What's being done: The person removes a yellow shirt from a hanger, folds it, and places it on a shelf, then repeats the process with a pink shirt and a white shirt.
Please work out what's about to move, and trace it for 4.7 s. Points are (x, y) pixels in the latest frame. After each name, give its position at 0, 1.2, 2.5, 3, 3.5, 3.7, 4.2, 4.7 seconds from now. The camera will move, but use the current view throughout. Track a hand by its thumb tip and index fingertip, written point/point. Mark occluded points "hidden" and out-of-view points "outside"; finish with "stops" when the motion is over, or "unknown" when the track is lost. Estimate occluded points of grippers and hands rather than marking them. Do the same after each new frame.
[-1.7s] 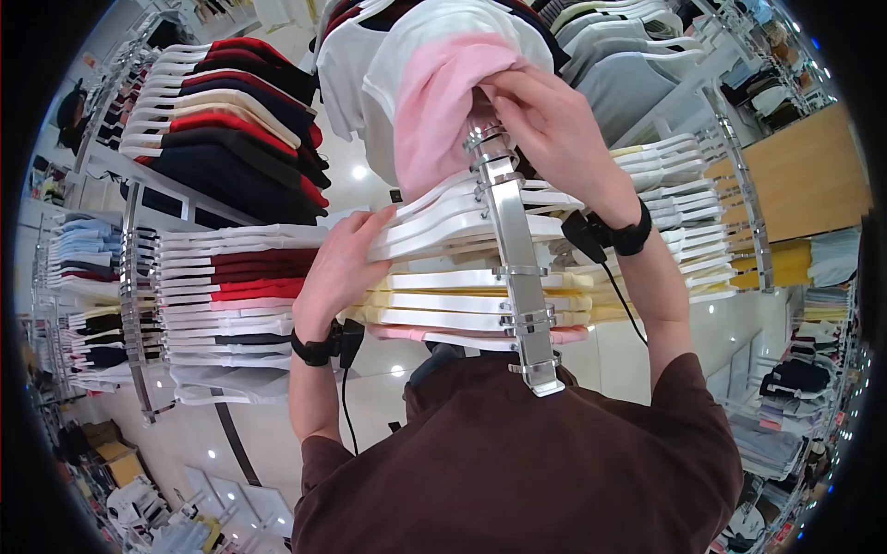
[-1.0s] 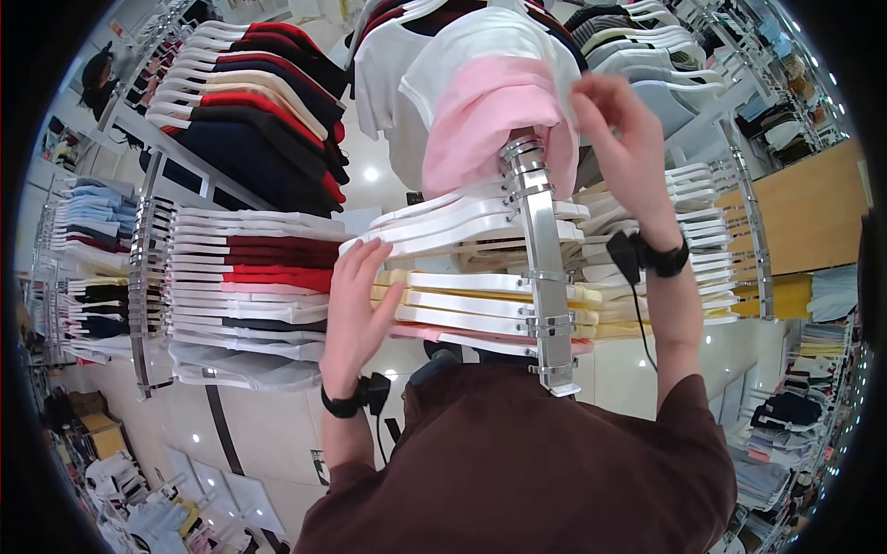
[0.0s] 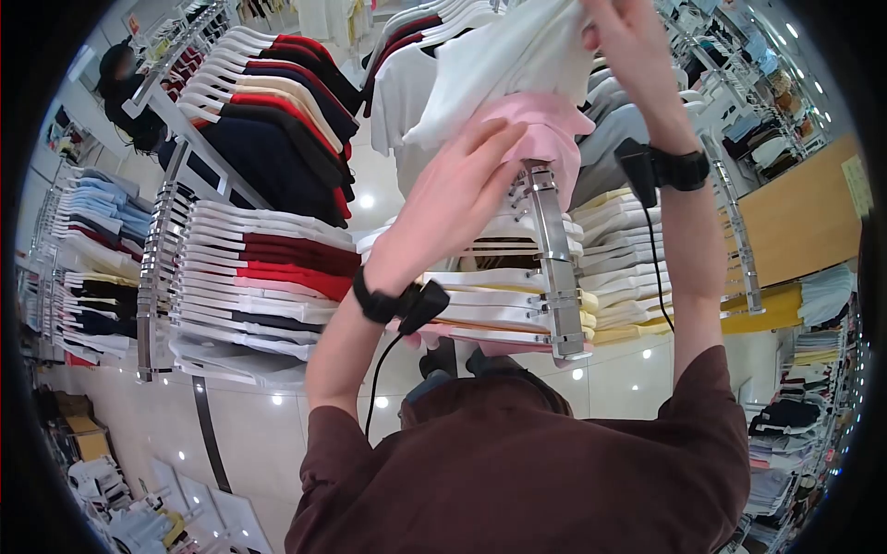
white T-shirt: (506, 58) (651, 436) (550, 440) (568, 444) (578, 448) (571, 451) (561, 438) (576, 412)
left hand: (511, 167)/(518, 130) (553, 452)/(582, 366) (554, 459)/(577, 454) (553, 450)/(557, 436) (542, 430)/(537, 421) (545, 452)/(545, 441) (512, 442)/(506, 437) (495, 438)/(494, 432)

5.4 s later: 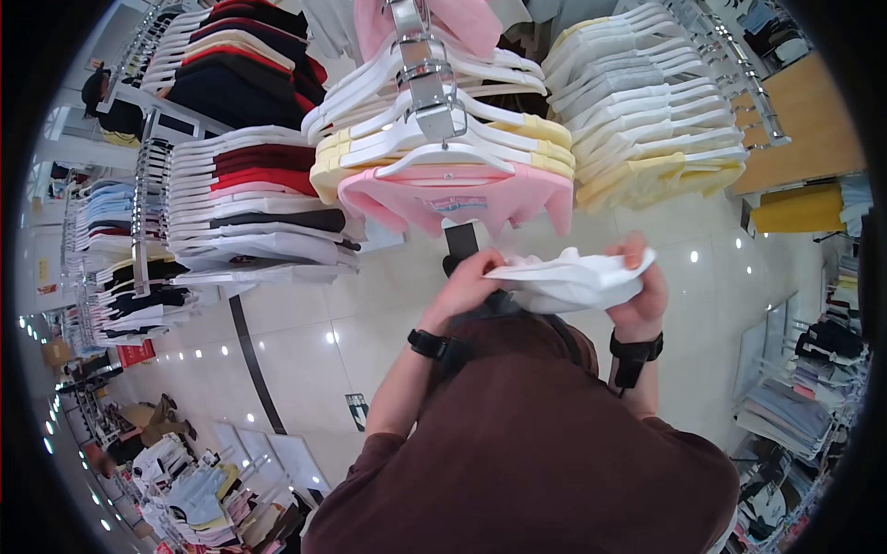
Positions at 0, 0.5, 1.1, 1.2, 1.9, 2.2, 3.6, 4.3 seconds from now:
white T-shirt: (571, 280) (560, 256) (554, 251) (553, 251) (463, 248) (412, 237) (389, 235) (401, 232)
white hanger with metal hook: hidden hidden hidden hidden hidden hidden (409, 34) (435, 36)
left hand: (506, 276)/(502, 271) (453, 278)/(465, 286) (491, 300)/(485, 297) (486, 308)/(482, 301) (378, 240)/(384, 231) (390, 237)/(401, 232) stops
right hand: (648, 258)/(631, 268) (666, 223)/(654, 234) (665, 217)/(644, 235) (662, 215)/(640, 232) (552, 196)/(538, 199) (519, 58)/(511, 62) (450, 37)/(444, 33) (461, 35)/(455, 28)

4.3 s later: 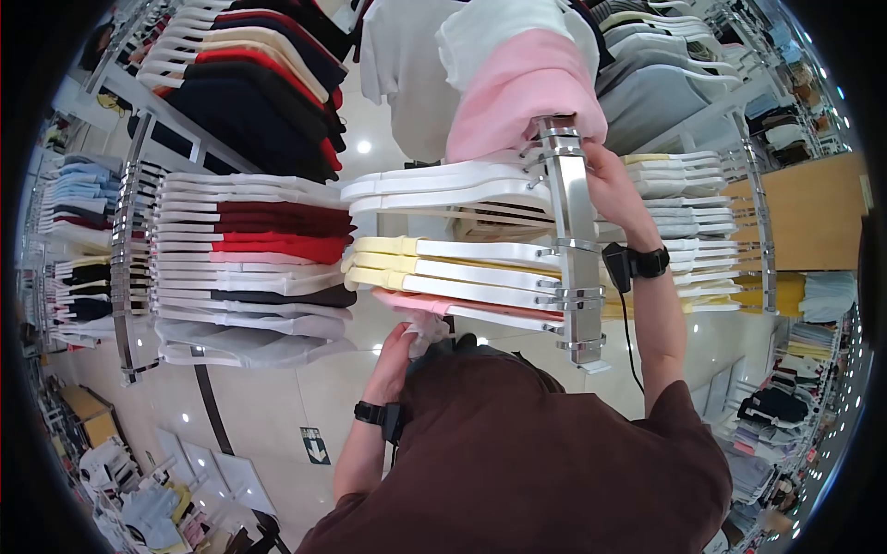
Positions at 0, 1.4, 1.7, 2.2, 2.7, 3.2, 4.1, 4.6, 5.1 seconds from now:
white T-shirt: (427, 331) (431, 337) (428, 337) (430, 343) (436, 355) (510, 421) (562, 460) (546, 456) (501, 422)
white hanger with metal hook: (534, 155) (528, 150) (535, 148) (589, 136) (708, 206) (675, 384) (653, 400) (585, 420) (579, 412)
left hand: (413, 333)/(421, 326) (418, 346)/(428, 339) (419, 344)/(427, 337) (419, 351)/(427, 345) (419, 353)/(430, 344) (496, 433)/(498, 391) (545, 501)/(538, 424) (522, 501)/(509, 422) (457, 423)/(465, 408)
right hand: (564, 170)/(556, 153) (562, 132)/(542, 118) (551, 161)/(528, 145) (615, 158)/(597, 133) (761, 292)/(761, 275) (707, 386)/(678, 404) (679, 412)/(652, 411) (609, 414)/(587, 425) (603, 410)/(593, 414)

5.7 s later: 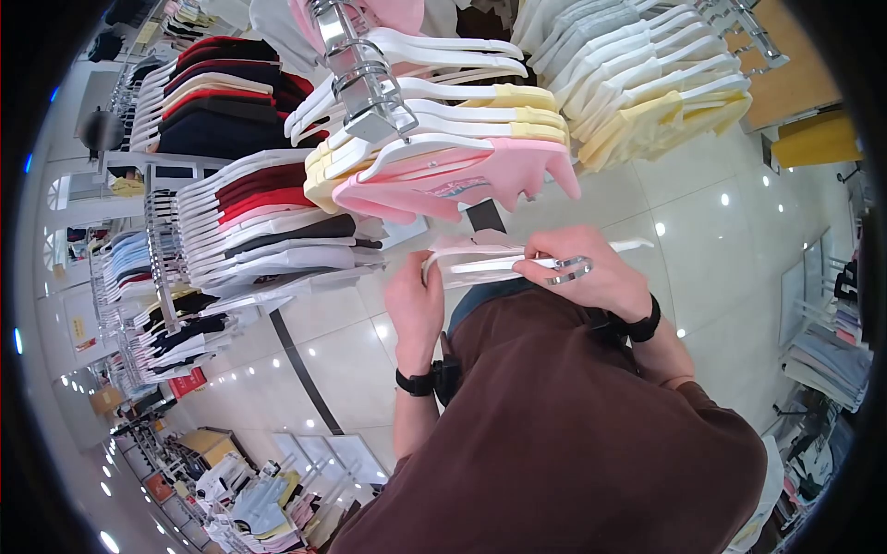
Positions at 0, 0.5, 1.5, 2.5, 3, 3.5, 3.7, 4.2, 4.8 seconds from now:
white T-shirt: (464, 258) (467, 253) (492, 265) (492, 273) (486, 278) (482, 275) (466, 278) (385, 280) (409, 267)
white hanger with metal hook: (534, 256) (536, 254) (531, 263) (484, 222) (481, 239) (479, 228) (498, 244) (511, 252) (470, 44)
left hand: (433, 265)/(429, 258) (456, 262)/(456, 259) (454, 286)/(441, 283) (385, 303)/(381, 290) (366, 292)/(382, 291) (393, 302)/(389, 294) (412, 303)/(409, 291) (348, 285)/(360, 284) (407, 270)/(417, 280)
right hand: (526, 268)/(536, 262) (523, 265)/(534, 259) (551, 280)/(541, 258) (597, 230)/(597, 237) (593, 222)/(592, 239) (590, 224)/(579, 228) (542, 263)/(536, 248) (556, 251)/(564, 254) (592, 39)/(602, 41)

